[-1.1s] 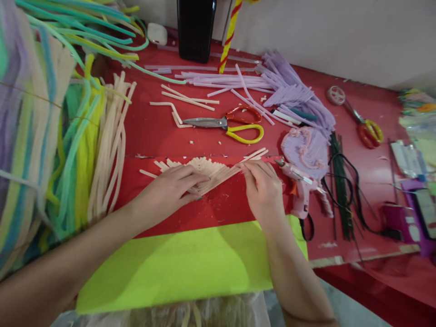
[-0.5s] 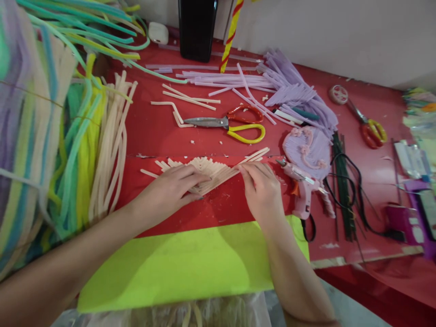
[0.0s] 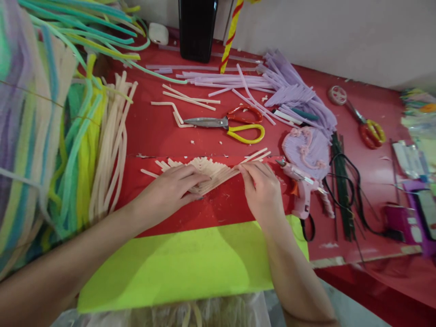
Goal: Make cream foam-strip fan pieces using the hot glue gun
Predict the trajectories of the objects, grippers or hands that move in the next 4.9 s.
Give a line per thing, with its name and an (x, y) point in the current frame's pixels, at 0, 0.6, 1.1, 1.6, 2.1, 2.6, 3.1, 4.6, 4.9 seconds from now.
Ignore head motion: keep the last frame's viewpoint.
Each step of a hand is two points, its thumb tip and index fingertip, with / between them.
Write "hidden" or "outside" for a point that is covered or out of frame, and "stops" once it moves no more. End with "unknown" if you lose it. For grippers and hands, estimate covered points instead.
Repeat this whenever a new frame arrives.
cream pipe-cleaner fan piece: (208, 174) (208, 174) (206, 176) (204, 173) (220, 158) (211, 168) (205, 192) (194, 193) (195, 190)
left hand: (200, 192)/(208, 181) (202, 193)/(209, 184) (196, 180)/(197, 158) (198, 178)/(200, 158) (214, 164)/(203, 156) (209, 185)/(202, 166) (194, 301)/(208, 273) (194, 182)/(192, 182) (193, 179)/(190, 178)
right hand: (244, 169)/(235, 169) (253, 167)/(243, 166) (270, 166)/(257, 167) (272, 167)/(259, 169) (254, 172)/(242, 168) (225, 190)/(219, 181) (218, 184)/(219, 190) (306, 188)/(300, 193) (312, 190)/(307, 193)

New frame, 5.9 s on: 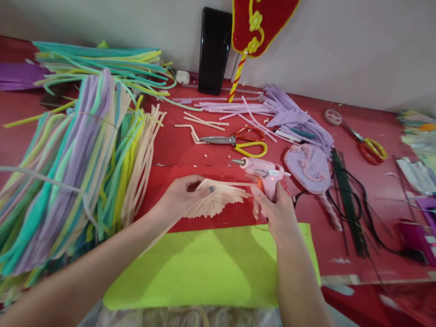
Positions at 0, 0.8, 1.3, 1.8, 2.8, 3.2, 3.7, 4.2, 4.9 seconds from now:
cream pipe-cleaner fan piece: (209, 198) (214, 204) stops
pink hot glue gun: (265, 174) (267, 172) (268, 172) (276, 187) (259, 195) (260, 196) (260, 196) (263, 197) (276, 201)
left hand: (216, 187)/(211, 190) (215, 189)/(213, 191) (213, 190)/(212, 190) (209, 189)/(208, 190) (215, 194)/(212, 193) (217, 197)/(213, 199) (217, 197)/(213, 200) (216, 197)/(213, 199) (215, 196)/(210, 196)
right hand: (251, 185)/(258, 187) (255, 182)/(259, 181) (255, 182)/(258, 181) (273, 199)/(277, 211) (246, 208)/(259, 206) (249, 210)/(260, 210) (252, 211)/(263, 214) (255, 213)/(265, 215) (265, 217)/(273, 215)

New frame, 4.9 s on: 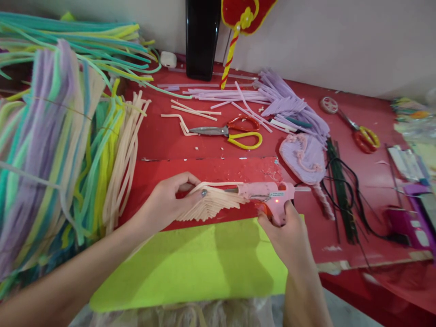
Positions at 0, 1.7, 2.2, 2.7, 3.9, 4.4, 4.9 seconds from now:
pink hot glue gun: (270, 195) hidden (290, 169) stops
left hand: (205, 191)/(200, 192) (205, 190)/(199, 191) (206, 191)/(200, 193) (207, 191)/(201, 194) (204, 187)/(197, 189) (203, 186)/(197, 189) (199, 184)/(194, 185)

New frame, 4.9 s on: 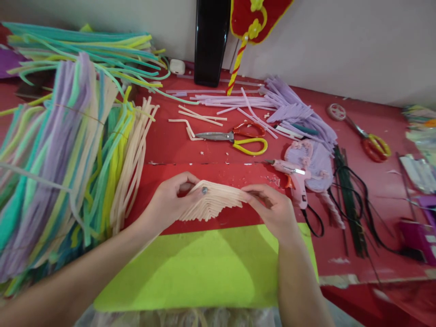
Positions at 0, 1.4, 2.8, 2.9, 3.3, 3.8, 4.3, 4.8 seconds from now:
cream pipe-cleaner fan piece: (206, 201) (212, 210) (218, 212) (218, 211) (218, 210) (214, 205) stops
left hand: (204, 189)/(199, 190) (202, 181)/(203, 184) (208, 195)/(207, 195) (208, 195)/(206, 195) (214, 201)/(217, 184) (211, 194)/(210, 183) (209, 193)/(207, 182) (210, 195)/(211, 182)
right hand: (244, 196)/(241, 193) (248, 200)/(244, 192) (252, 204)/(249, 194) (251, 202)/(248, 194) (251, 199)/(249, 190) (251, 201)/(245, 187) (248, 201)/(244, 186) (250, 204)/(246, 183)

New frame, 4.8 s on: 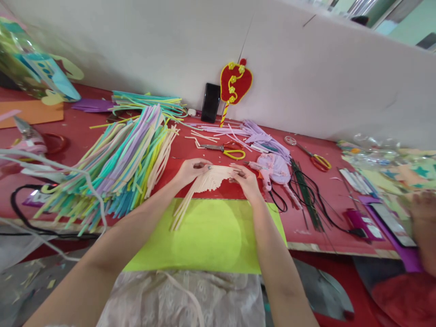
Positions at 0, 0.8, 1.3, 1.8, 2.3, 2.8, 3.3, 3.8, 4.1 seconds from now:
cream pipe-cleaner fan piece: (211, 178) (212, 180) (208, 172) (205, 163) (208, 170) (213, 166) stops
left hand: (210, 169)/(210, 165) (212, 173)/(215, 171) (210, 166)/(210, 160) (199, 158)/(198, 154) (201, 170)/(195, 166) (202, 170)/(200, 168) (205, 172)/(204, 171) (207, 176)/(206, 172) (207, 175)/(205, 171)
right hand: (232, 173)/(231, 167) (230, 175)/(228, 170) (239, 168)/(234, 167) (231, 173)/(228, 170) (214, 182)/(215, 172) (223, 177)/(223, 172) (221, 178)/(221, 172) stops

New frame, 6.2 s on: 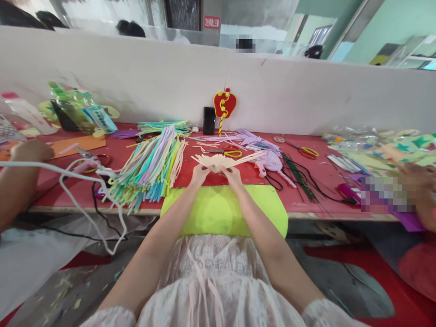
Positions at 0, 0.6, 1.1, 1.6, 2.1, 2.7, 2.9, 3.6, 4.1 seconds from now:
cream pipe-cleaner fan piece: (217, 163) (219, 160) (219, 160) (219, 160) (217, 162) (219, 162) (218, 165) (217, 168) (214, 172)
pink hot glue gun: (260, 164) (260, 164) (260, 164) (260, 164) (260, 164) (260, 164) (260, 164) (259, 163) (230, 165)
left hand: (214, 167)/(212, 165) (217, 171)/(216, 171) (217, 171)/(216, 172) (218, 171)/(216, 169) (200, 159)/(203, 160) (202, 160)/(202, 162) (203, 167)/(201, 166) (205, 172)/(204, 172) (201, 179)/(204, 177)
right hand: (221, 167)/(220, 167) (225, 165)/(223, 165) (224, 166)/(223, 165) (224, 166)/(223, 165) (223, 167)/(222, 166) (224, 165)/(223, 164) (225, 165)/(223, 165) (254, 166)/(265, 165) (230, 174)/(238, 168)

